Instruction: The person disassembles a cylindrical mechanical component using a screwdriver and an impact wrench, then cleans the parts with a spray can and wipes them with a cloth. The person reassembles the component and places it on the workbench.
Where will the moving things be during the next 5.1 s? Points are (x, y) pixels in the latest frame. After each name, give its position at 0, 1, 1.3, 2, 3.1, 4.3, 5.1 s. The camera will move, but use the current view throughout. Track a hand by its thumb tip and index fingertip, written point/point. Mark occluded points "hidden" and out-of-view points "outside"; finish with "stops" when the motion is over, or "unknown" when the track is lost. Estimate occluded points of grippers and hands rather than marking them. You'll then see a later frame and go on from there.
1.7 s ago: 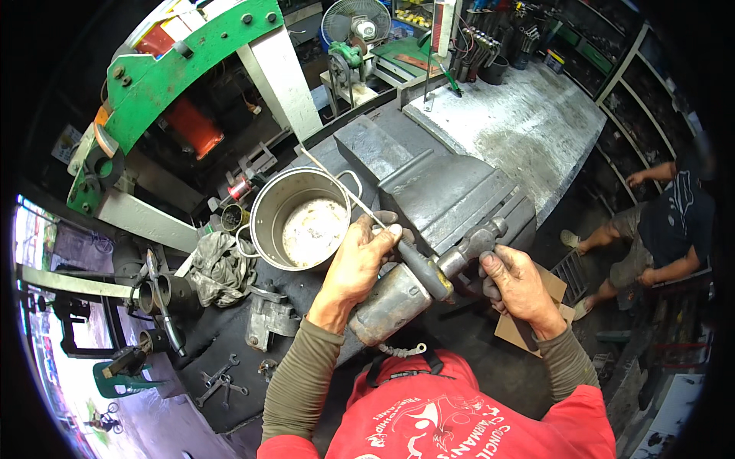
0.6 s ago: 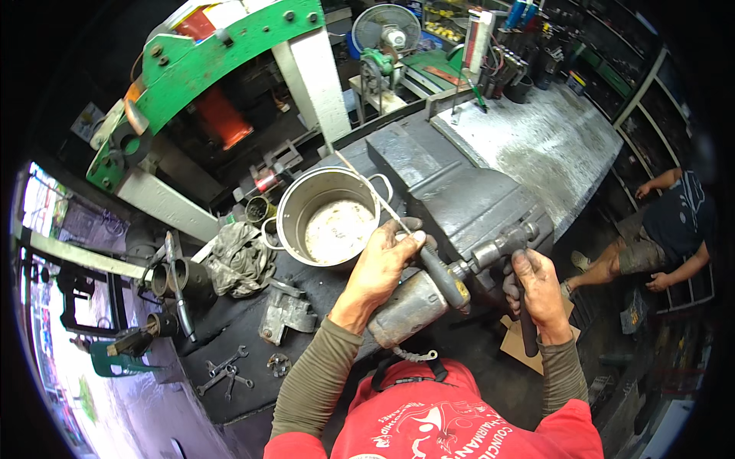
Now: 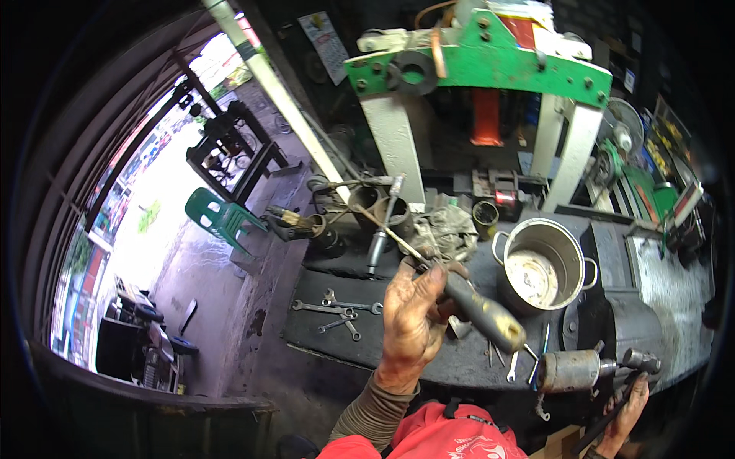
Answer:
long screwdriver with black and yellow handle: (448, 283) (313, 173) (328, 177) stops
ball-peen hammer: (620, 402) (599, 407) (490, 418) (458, 347) (345, 287) stops
cylindrical motor housing with braided lead: (570, 371) (570, 371) (570, 371) (570, 371) (570, 371) (445, 368) (415, 359)
left hand: (429, 268)/(438, 247) (304, 185)/(306, 177) (306, 196)/(327, 169) (417, 373)/(413, 342) (462, 341)/(461, 323) (454, 393)/(443, 344) (427, 393)/(418, 345)
right hand: (644, 373)/(631, 381) (613, 406)/(606, 412) (479, 418)/(487, 405) (438, 343)/(454, 321) (501, 426)/(500, 422) (516, 419)/(518, 414) (509, 414)/(512, 408)

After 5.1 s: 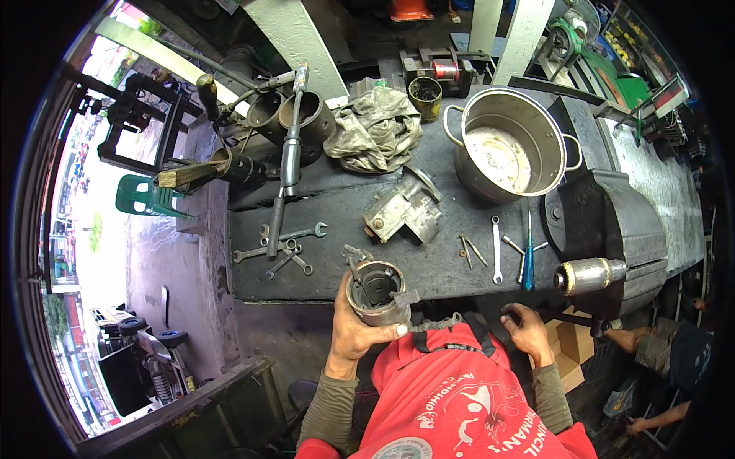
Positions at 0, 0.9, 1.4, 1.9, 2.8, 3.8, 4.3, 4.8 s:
cylindrical motor housing with braided lead: (378, 294) (402, 312) (405, 326) (408, 323) (396, 326) (426, 327) (418, 343) (425, 334)
left hand: (407, 331)/(378, 270) (420, 348)/(405, 283) (411, 368)/(413, 296) (405, 365)/(420, 297) (358, 342)/(421, 303) (399, 332)/(423, 298) (405, 351)/(449, 311) (426, 349)/(443, 304)
right hand: (505, 320)/(506, 311) (410, 257)/(397, 239) (409, 268)/(400, 265) (431, 280)/(409, 263) (426, 257)/(415, 258) (443, 291)/(444, 272) (449, 301)/(447, 289) (450, 306)/(451, 291)

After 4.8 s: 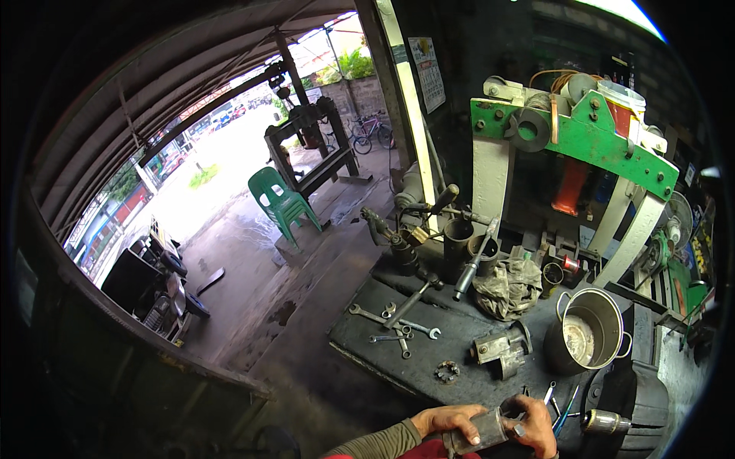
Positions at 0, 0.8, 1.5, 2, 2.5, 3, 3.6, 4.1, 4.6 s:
cylindrical motor housing with braided lead: (479, 430) (477, 426) (473, 421) (475, 418) (473, 418) (473, 418) (476, 420) (477, 422) (447, 372)
left hand: (472, 441)/(491, 423) (469, 444)/(495, 425) (470, 429)/(490, 411) (475, 420)/(490, 409) (473, 422)/(492, 407) (472, 424)/(492, 408) (477, 424)/(496, 409) (476, 427)/(496, 410) (444, 399)/(455, 359)
right hand: (501, 422)/(507, 412) (502, 414)/(505, 409) (503, 402)/(506, 397) (503, 400)/(501, 394) (503, 396)/(502, 393) (502, 399)/(507, 396) (506, 406)/(511, 400) (502, 408)/(508, 403) (506, 434)/(506, 431)

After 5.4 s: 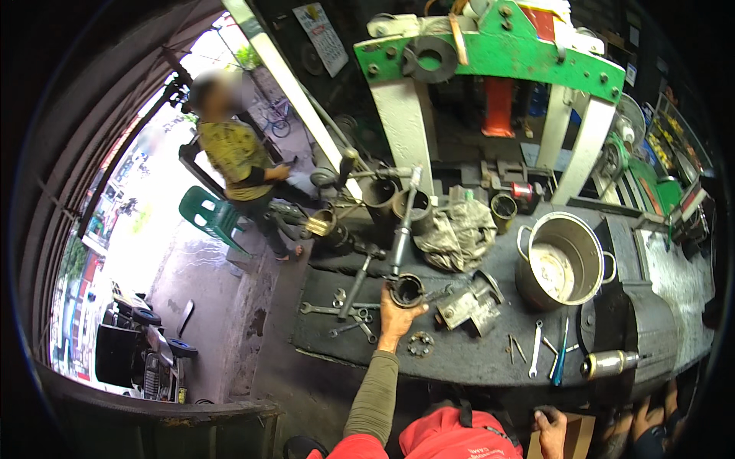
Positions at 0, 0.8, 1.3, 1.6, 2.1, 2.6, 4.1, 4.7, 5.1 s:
motor armature with bearing: (610, 364) (610, 364) (610, 362) (608, 362) (607, 362) (604, 360) (560, 399) (553, 393) (551, 392)
steel vise handle: hidden (567, 415) (549, 412) (546, 415) (548, 415) (591, 406) (608, 401) stops
left hand: (429, 307)/(404, 280) (466, 340)/(463, 333) (591, 387)/(600, 345) (587, 384)/(597, 347) (585, 381)/(595, 345) (582, 380)/(590, 344) (540, 417)/(557, 380) (544, 416)/(549, 377) (542, 418)/(544, 372)
right hand: (535, 416)/(535, 411) (563, 424)/(552, 422) (540, 409)/(536, 404) (534, 413)/(533, 407) (545, 405)/(540, 401) (614, 398)/(613, 400) (546, 421)/(575, 380) (538, 417)/(569, 379) (540, 413)/(566, 374)

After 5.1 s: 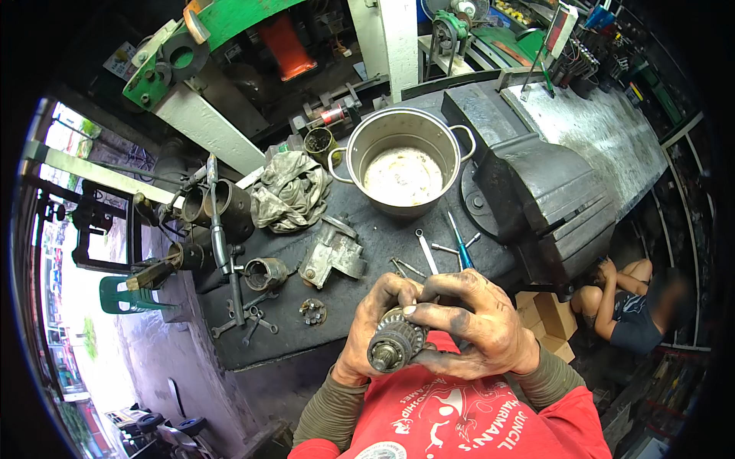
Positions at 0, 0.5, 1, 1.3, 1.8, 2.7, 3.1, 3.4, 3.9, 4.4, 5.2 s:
motor armature with bearing: (397, 341) (403, 326) (404, 321) (400, 321) (403, 324) (401, 336) (396, 338) (390, 332) (334, 343) (320, 344) (292, 326)
left hand: (433, 357)/(408, 305) (433, 364)/(414, 299) (427, 360)/(413, 297) (429, 352)/(402, 301) (422, 341)/(384, 305) (417, 343)/(386, 314) (419, 347)/(386, 315) (416, 345)/(386, 310) (324, 334)/(344, 330) (300, 333)/(332, 323) (309, 330)/(289, 321)
right hand: (420, 357)/(409, 312) (419, 356)/(421, 303) (421, 351)/(426, 313) (415, 351)/(419, 328) (405, 373)/(386, 345) (436, 344)/(435, 331) (432, 343)/(430, 333) (434, 339)/(433, 329) (459, 314)/(460, 309) (437, 313)/(435, 307) (437, 305)/(436, 300)

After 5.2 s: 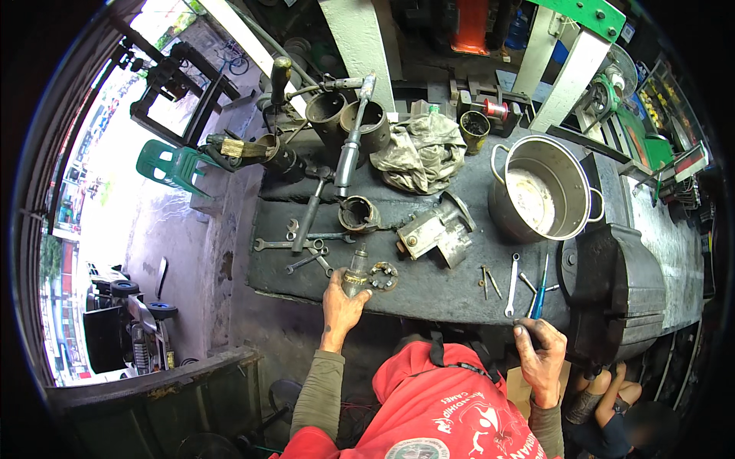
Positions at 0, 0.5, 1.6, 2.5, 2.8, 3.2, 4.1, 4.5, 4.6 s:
left hand: (369, 291)/(350, 272) (363, 277)/(347, 262) (347, 208)/(338, 201) (336, 216)/(329, 210) (338, 221)/(333, 204) (340, 221)/(335, 206) (381, 221)/(352, 208) (357, 256)/(336, 244) (359, 271)/(338, 258)
right hand: (519, 330)/(520, 325) (522, 332)/(524, 327) (529, 337)/(533, 328) (524, 337)/(525, 332) (523, 337)/(525, 332) (523, 334)/(525, 330) (528, 340)/(530, 336) stops

